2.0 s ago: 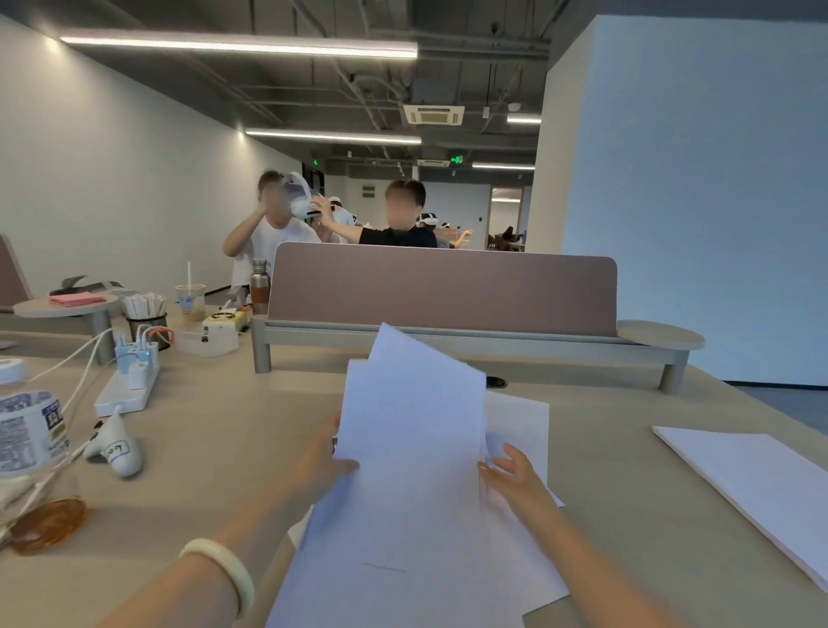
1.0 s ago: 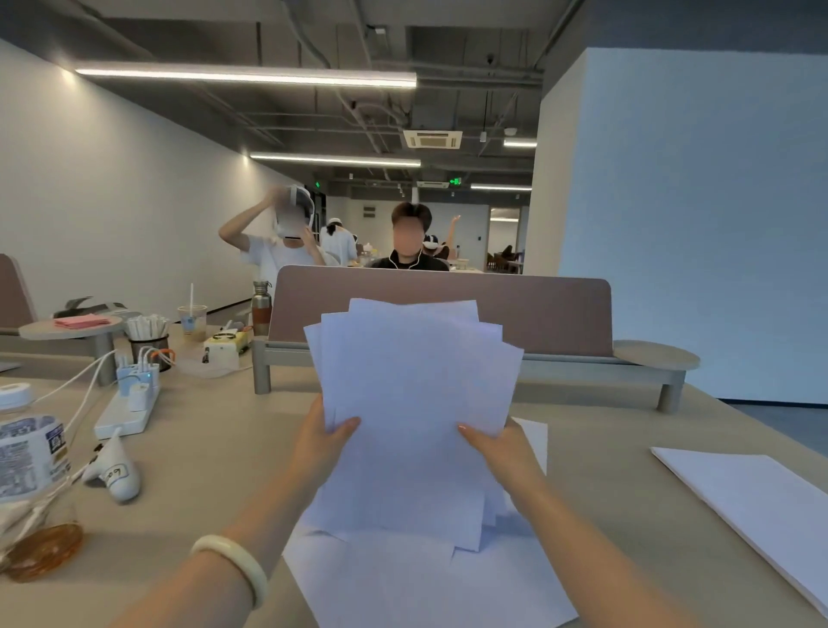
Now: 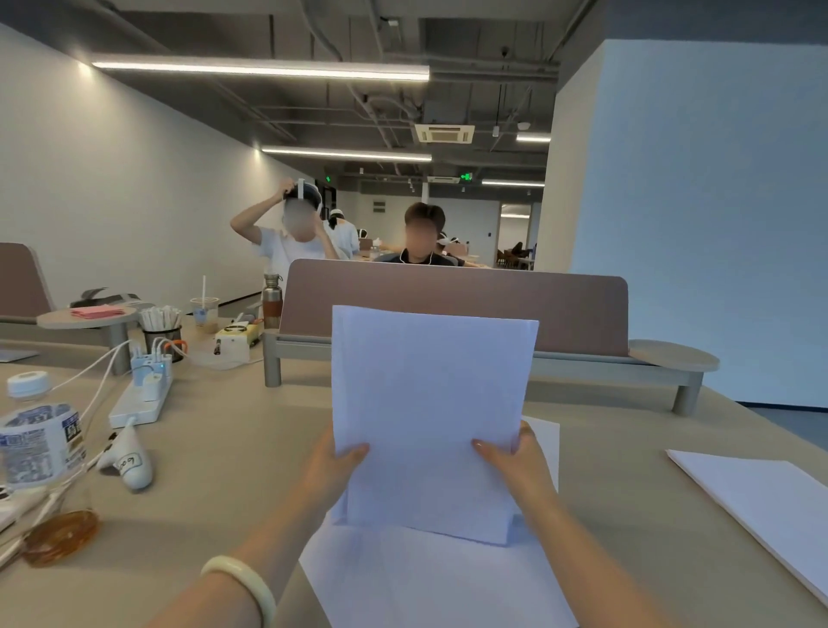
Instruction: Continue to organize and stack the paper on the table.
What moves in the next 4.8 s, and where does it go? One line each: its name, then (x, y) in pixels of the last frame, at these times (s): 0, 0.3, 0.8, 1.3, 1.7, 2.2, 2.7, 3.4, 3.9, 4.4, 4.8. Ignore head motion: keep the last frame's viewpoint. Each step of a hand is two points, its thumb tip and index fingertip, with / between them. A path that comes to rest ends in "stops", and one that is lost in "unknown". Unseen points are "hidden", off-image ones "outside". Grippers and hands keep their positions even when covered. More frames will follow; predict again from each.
bunch of white paper sheets: (430, 422) (430, 384) (433, 411) (432, 407) (423, 403) (433, 401) (483, 380) (744, 441) outside outside outside
left hand: (369, 439)/(363, 415) (375, 405)/(361, 385) (377, 428)/(369, 411) (370, 453)/(362, 431) (366, 463)/(362, 439) (371, 480)/(377, 463) (428, 450)/(427, 431) (680, 507)/(696, 483) outside/(782, 499) outside/(790, 517) (826, 566)/(754, 514)
right hand: (472, 439)/(493, 419) (481, 396)/(488, 396) (481, 426)/(493, 406) (481, 458)/(481, 441) (473, 486)/(470, 466) (477, 495)/(475, 475) (553, 466)/(543, 443) outside outside outside outside

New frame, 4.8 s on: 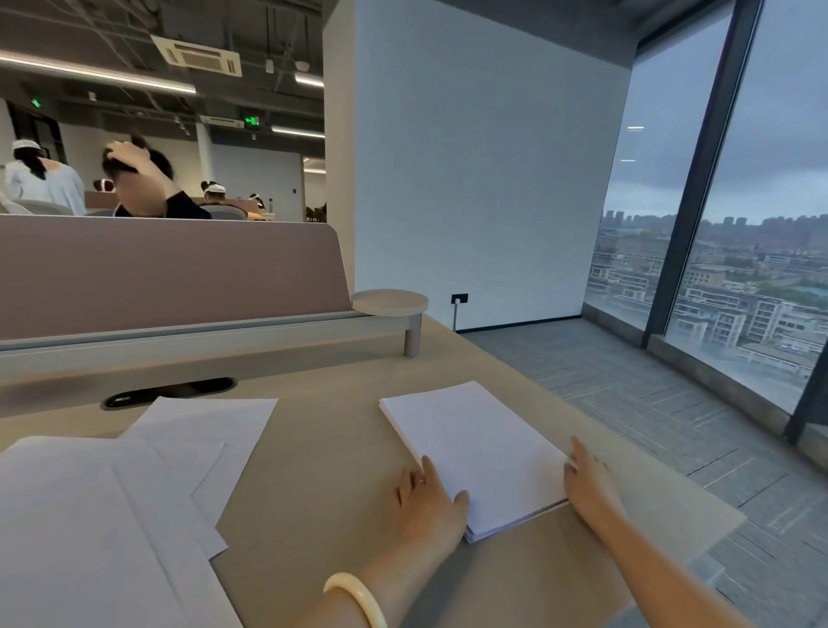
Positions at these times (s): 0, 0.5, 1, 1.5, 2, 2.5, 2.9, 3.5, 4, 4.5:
bunch of white paper sheets: (479, 453) (289, 482) stops
bunch of white paper sheets: (84, 531) (84, 531) (84, 531) (169, 553) (147, 561) (149, 557) (141, 555) (117, 567) (106, 567) (104, 513)
left hand: (460, 484)/(421, 450) (430, 450)/(392, 414) (196, 441)/(148, 393) outside outside outside outside outside outside outside
right hand: (573, 465)/(576, 438) (536, 441)/(553, 408) (333, 426)/(351, 386) (71, 589)/(172, 505) (8, 595)/(114, 504) (16, 585)/(130, 502) (8, 556)/(117, 491) outside/(70, 528) (4, 570)/(69, 536) (9, 536)/(95, 502)

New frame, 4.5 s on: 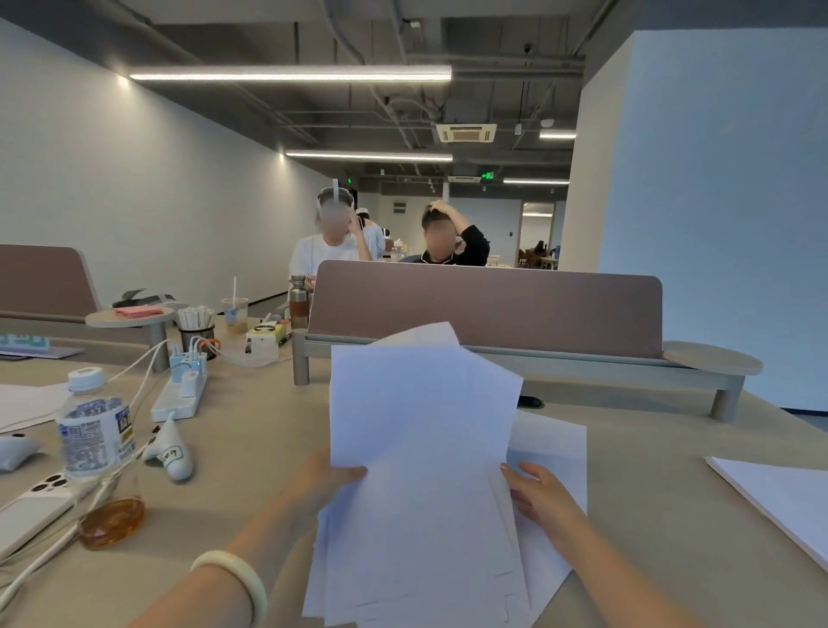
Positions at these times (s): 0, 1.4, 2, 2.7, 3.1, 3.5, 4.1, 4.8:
bunch of white paper sheets: (422, 477) (428, 401) (426, 408) (434, 407) (437, 408) (440, 406) (443, 396) (551, 385)
left hand: (370, 470)/(364, 440) (375, 406)/(357, 387) (369, 413)/(360, 391) (372, 429)/(365, 405) (371, 442)/(363, 419) (374, 455)/(361, 432) (375, 464)/(372, 445) (496, 447)/(498, 432)
right hand: (498, 466)/(516, 463) (472, 408)/(490, 394) (473, 423)/(494, 399) (483, 441)/(481, 426) (484, 458)/(483, 438) (484, 471)/(483, 452) (490, 483)/(483, 468) (649, 481)/(632, 461)

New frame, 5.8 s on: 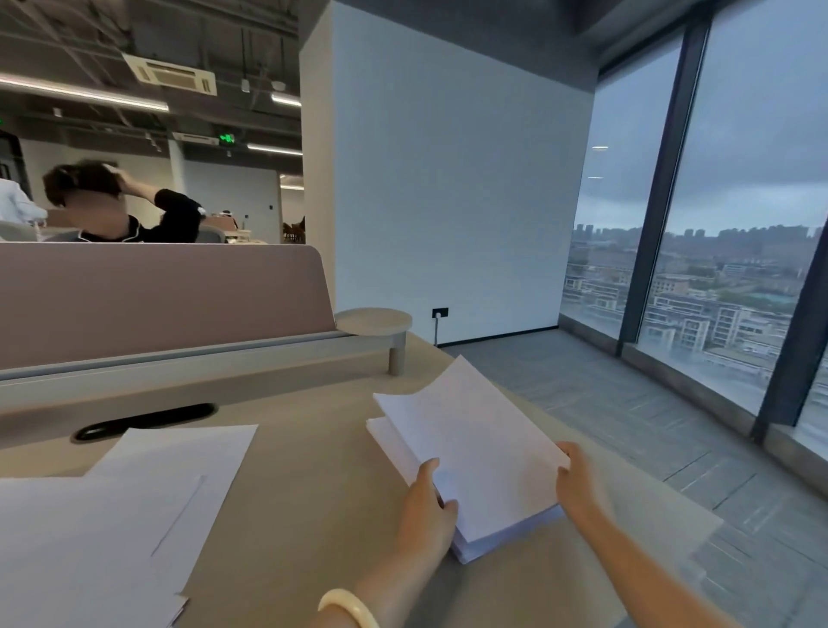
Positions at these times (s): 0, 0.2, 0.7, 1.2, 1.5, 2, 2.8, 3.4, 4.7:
bunch of white paper sheets: (474, 447) (471, 457) (467, 472) (467, 471) (448, 462) stops
bunch of white paper sheets: (71, 550) (71, 550) (71, 550) (71, 550) (71, 550) (71, 550) outside outside outside
left hand: (450, 496)/(437, 454) (455, 504)/(439, 464) (457, 499)/(427, 465) (448, 495)/(418, 466) (425, 485)/(391, 455) (141, 525)/(92, 481) outside outside outside
right hand: (567, 473)/(553, 452) (567, 479)/(552, 456) (562, 474)/(565, 447) (557, 479)/(558, 450) (563, 469)/(580, 448) (241, 531)/(277, 482) (66, 584)/(150, 521) (117, 594)/(162, 544) outside/(59, 617)

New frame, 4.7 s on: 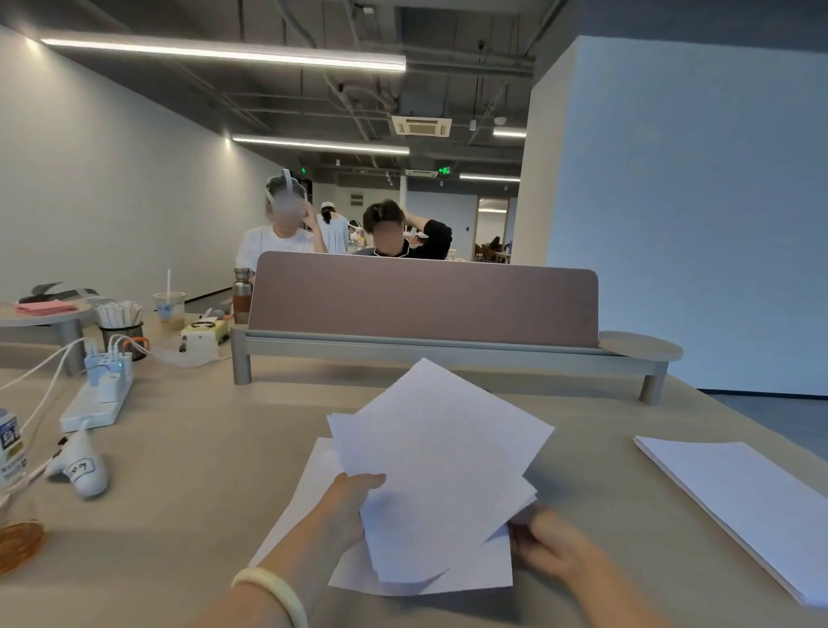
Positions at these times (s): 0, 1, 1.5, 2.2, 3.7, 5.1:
bunch of white paper sheets: (437, 473) (417, 481) (418, 459) (429, 409) (425, 398) (754, 516)
left hand: (397, 480)/(396, 462) (398, 492)/(386, 479) (393, 475)/(376, 457) (379, 415)/(381, 387) (375, 466)/(382, 455) (758, 526)/(728, 477)
right hand: (489, 518)/(475, 494) (475, 514)/(471, 489) (466, 516)/(466, 480) (481, 412)/(479, 400) (487, 489)/(479, 468) outside

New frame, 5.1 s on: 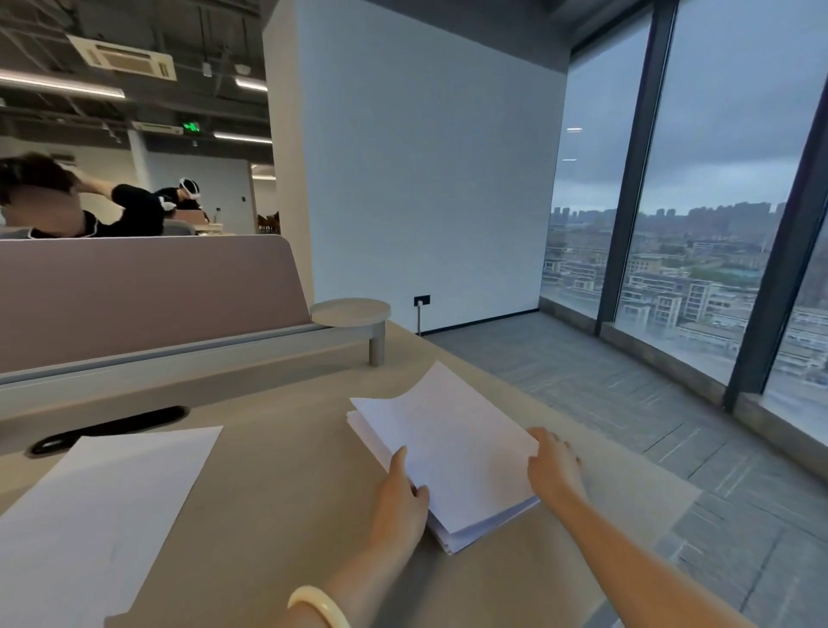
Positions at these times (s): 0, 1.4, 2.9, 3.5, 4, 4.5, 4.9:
bunch of white paper sheets: (91, 531) (91, 531) (59, 601) (73, 611) (91, 571) (61, 445) (60, 470)
left hand: (422, 484)/(402, 440) (261, 500)/(214, 454) outside outside outside outside outside
right hand: (543, 457)/(529, 430) (342, 461)/(363, 416) outside/(42, 623) outside/(88, 546) (36, 614)/(36, 590) outside/(7, 470) outside

